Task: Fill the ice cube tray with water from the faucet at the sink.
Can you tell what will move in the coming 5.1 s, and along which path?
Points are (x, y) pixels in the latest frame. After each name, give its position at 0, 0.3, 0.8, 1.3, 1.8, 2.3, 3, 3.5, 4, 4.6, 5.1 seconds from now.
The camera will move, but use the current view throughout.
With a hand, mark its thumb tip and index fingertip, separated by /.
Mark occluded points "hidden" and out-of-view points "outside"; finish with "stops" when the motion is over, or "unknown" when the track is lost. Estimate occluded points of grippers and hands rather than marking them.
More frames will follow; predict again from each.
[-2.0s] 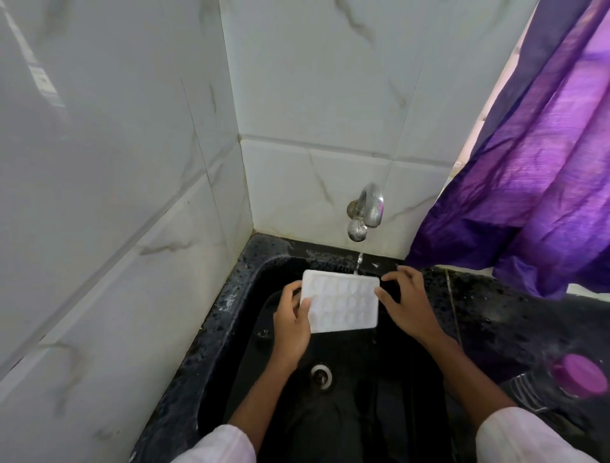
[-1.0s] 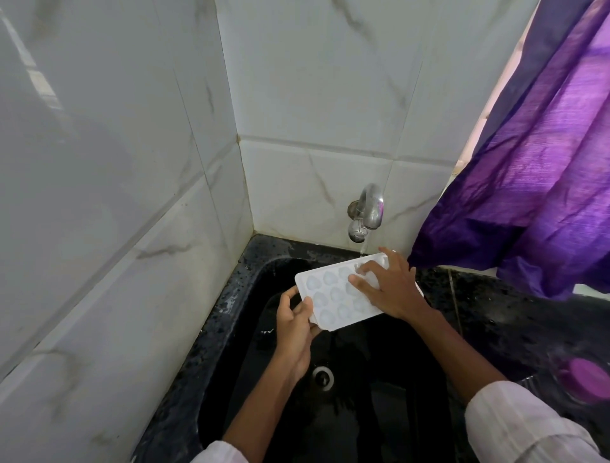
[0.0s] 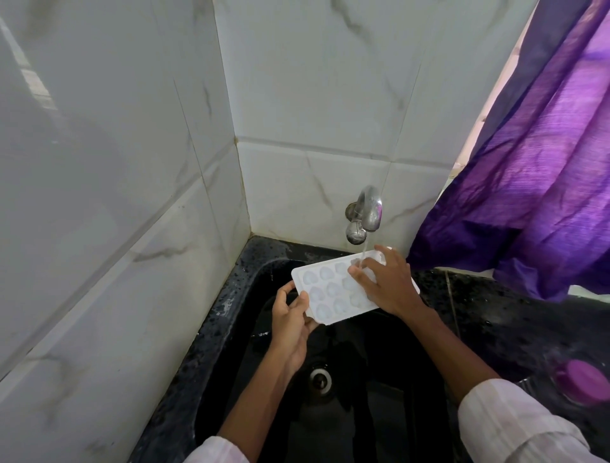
white ice cube tray: (351, 285) (347, 286) (348, 286) (344, 277) (343, 277) (343, 276) (344, 277) (341, 270) (336, 268) (340, 273) (339, 281)
left hand: (306, 293)/(302, 281) (303, 291)/(300, 279) (304, 291)/(301, 278) (299, 283)/(296, 274) (300, 283)/(295, 272) (300, 282)/(296, 272) (301, 284)/(297, 273) (296, 278)/(295, 269) (293, 275)/(291, 267) (294, 281)/(292, 271) (293, 288)/(292, 278)
right hand: (351, 269)/(355, 270) (346, 276)/(349, 271) (349, 281)/(351, 269) (349, 281)/(353, 271) (347, 282)/(349, 270) (348, 281)/(350, 271) (353, 277)/(355, 273) (350, 295)/(362, 277) (347, 293)/(351, 276) (350, 300)/(357, 284) (351, 312)/(355, 290)

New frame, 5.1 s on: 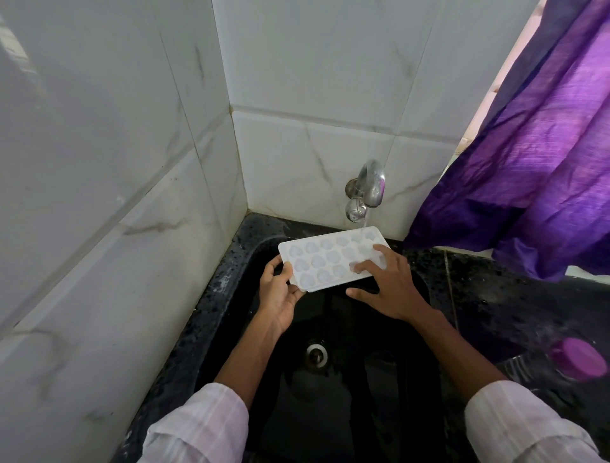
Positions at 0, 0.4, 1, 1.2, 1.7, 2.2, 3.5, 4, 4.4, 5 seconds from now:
white ice cube tray: (337, 259) (337, 262) (332, 279) (328, 294) (328, 307) (355, 271) (308, 339) (304, 333) (314, 328) (350, 289)
left hand: (291, 265)/(289, 256) (289, 269)/(288, 258) (283, 279)/(282, 266) (276, 292)/(276, 277) (266, 306)/(270, 297) (281, 278)/(291, 277) (267, 304)/(270, 299) (268, 309)/(271, 298) (263, 310)/(267, 300) (288, 281)/(294, 271)
right hand: (350, 289)/(354, 268) (348, 298)/(353, 274) (373, 273)/(381, 265) (374, 283)/(373, 281) (379, 305)/(381, 307) (416, 282)/(414, 279) (371, 259)/(380, 281) (355, 205)/(352, 201) (375, 245)/(367, 250) (400, 291)/(407, 288)

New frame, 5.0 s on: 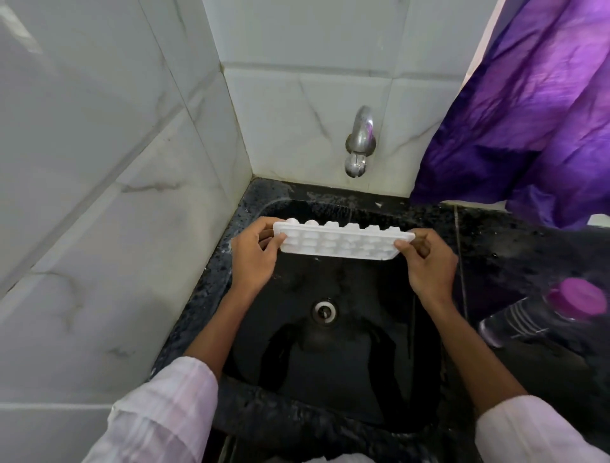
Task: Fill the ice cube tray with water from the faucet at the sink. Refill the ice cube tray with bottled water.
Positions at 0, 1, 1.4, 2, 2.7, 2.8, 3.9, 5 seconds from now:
white ice cube tray: (342, 240) (363, 258) (363, 269) (361, 313) (538, 419) (550, 419) (568, 421) (568, 421)
left hand: (283, 235)/(287, 225) (289, 266)/(291, 259) (283, 281)/(286, 275) (285, 299)/(282, 293) (450, 382)/(451, 360) (461, 386)/(456, 359) (566, 321)/(545, 273) (601, 318)/(597, 278)
right hand: (396, 242)/(403, 238) (423, 259)/(424, 250) (427, 274)/(429, 268) (433, 313)/(438, 302) outside outside (562, 351)/(576, 309) (529, 325)/(536, 298)

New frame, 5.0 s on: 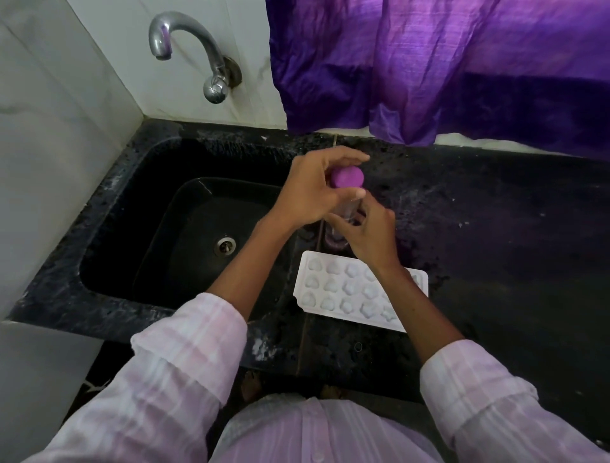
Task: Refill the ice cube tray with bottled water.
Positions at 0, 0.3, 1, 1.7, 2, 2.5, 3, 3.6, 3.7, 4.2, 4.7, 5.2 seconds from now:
clear plastic water bottle: (341, 216) (342, 222) (341, 215) (342, 215) (339, 217) (340, 214) (343, 208) (363, 202) (370, 209) (371, 280) (359, 315) (348, 323)
purple bottle cap: (347, 178) (349, 181) (347, 179) (347, 176) (340, 175) (345, 174) (343, 144) (319, 205) (323, 212) (324, 220) stops
left hand: (360, 194)/(361, 161) (365, 201)/(374, 161) (351, 200)/(351, 152) (363, 192)/(344, 162) (366, 179)/(329, 170) (354, 193)/(354, 154) (367, 136)/(338, 144) (326, 219)/(313, 208) (329, 226)/(317, 215) (321, 229)/(314, 220) (302, 274)/(299, 262) (300, 280)/(296, 266)
right hand: (326, 214)/(342, 194) (327, 216)/(342, 197) (324, 215)/(341, 190) (323, 214)/(340, 195) (319, 214)/(336, 192) (323, 211)/(340, 191) (323, 213)/(343, 188) (342, 205)/(363, 183) (347, 212)/(369, 190) (347, 284)/(371, 254) (335, 312)/(355, 284) (323, 319)/(340, 288)

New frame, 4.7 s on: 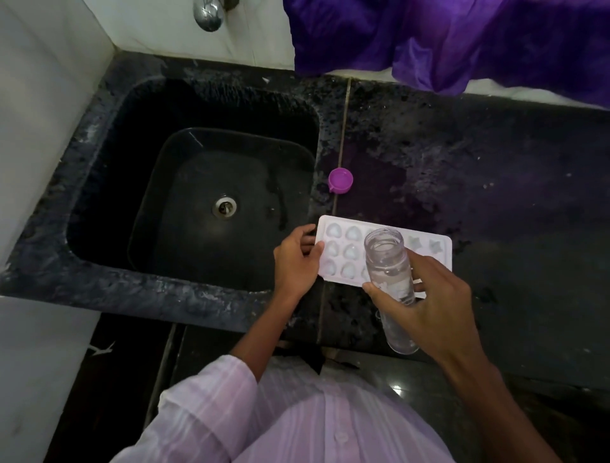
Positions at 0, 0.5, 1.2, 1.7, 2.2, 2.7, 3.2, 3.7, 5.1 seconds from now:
clear plastic water bottle: (394, 288) (377, 295) (374, 295) (374, 293) (373, 288) (371, 286) (380, 288) (387, 294) (383, 340)
left hand: (320, 241)/(316, 228) (318, 247)/(311, 232) (316, 251)/(315, 240) (316, 250)/(317, 239) (316, 250)/(316, 239) (316, 250)/(316, 239) (316, 250)/(316, 239) (316, 249)/(316, 239) (315, 258)/(315, 245)
right hand: (370, 286)/(389, 255) (352, 291)/(370, 259) (348, 291)/(368, 252) (347, 283)/(366, 253) (347, 275)/(362, 248) (344, 270)/(363, 247) (352, 271)/(373, 246) (359, 276)/(379, 257) (352, 320)/(375, 306)

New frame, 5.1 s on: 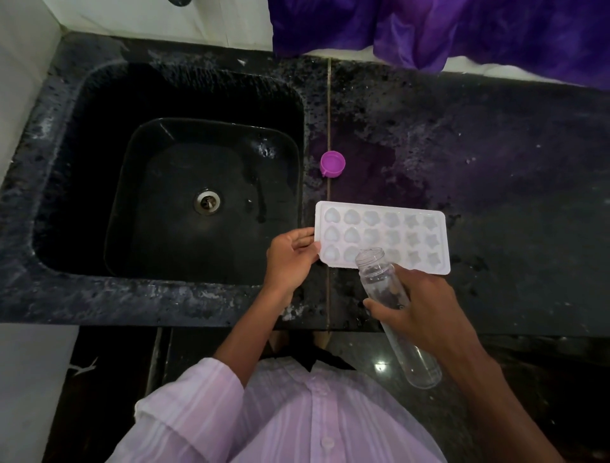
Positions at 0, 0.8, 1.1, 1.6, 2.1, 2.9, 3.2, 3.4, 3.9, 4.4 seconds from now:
clear plastic water bottle: (397, 317) (379, 319) (389, 316) (416, 323) (432, 326) (458, 330) (463, 329) (467, 330) (471, 324) (465, 317)
right hand: (365, 302)/(384, 286) (349, 302)/(371, 291) (359, 298)/(381, 289) (385, 298)/(407, 295) (403, 303)/(422, 299) (428, 305)/(443, 301) (434, 302)/(449, 300) (437, 301)/(451, 298) (441, 295)/(457, 294) (435, 288)/(452, 286)

